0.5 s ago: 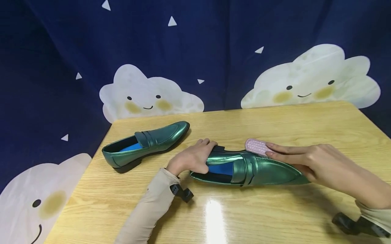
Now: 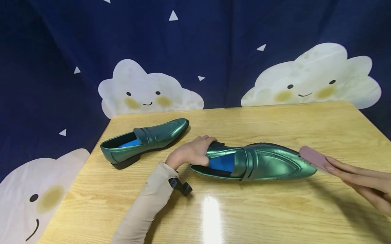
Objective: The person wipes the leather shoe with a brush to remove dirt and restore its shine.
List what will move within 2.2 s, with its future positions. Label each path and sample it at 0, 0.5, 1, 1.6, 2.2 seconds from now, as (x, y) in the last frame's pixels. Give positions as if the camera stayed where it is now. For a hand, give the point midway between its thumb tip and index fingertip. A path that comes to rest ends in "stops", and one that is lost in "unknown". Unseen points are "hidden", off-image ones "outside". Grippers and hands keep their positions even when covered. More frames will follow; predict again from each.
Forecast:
metallic green loafer: (252, 163) (253, 158) (244, 161) (163, 165) hidden
pink shoe brush: (321, 161) (338, 162) (329, 168) (320, 170) hidden
left hand: (213, 149) (207, 145) (196, 144) (125, 170) unknown
right hand: (341, 174) (353, 164) (341, 172) (333, 168) unknown

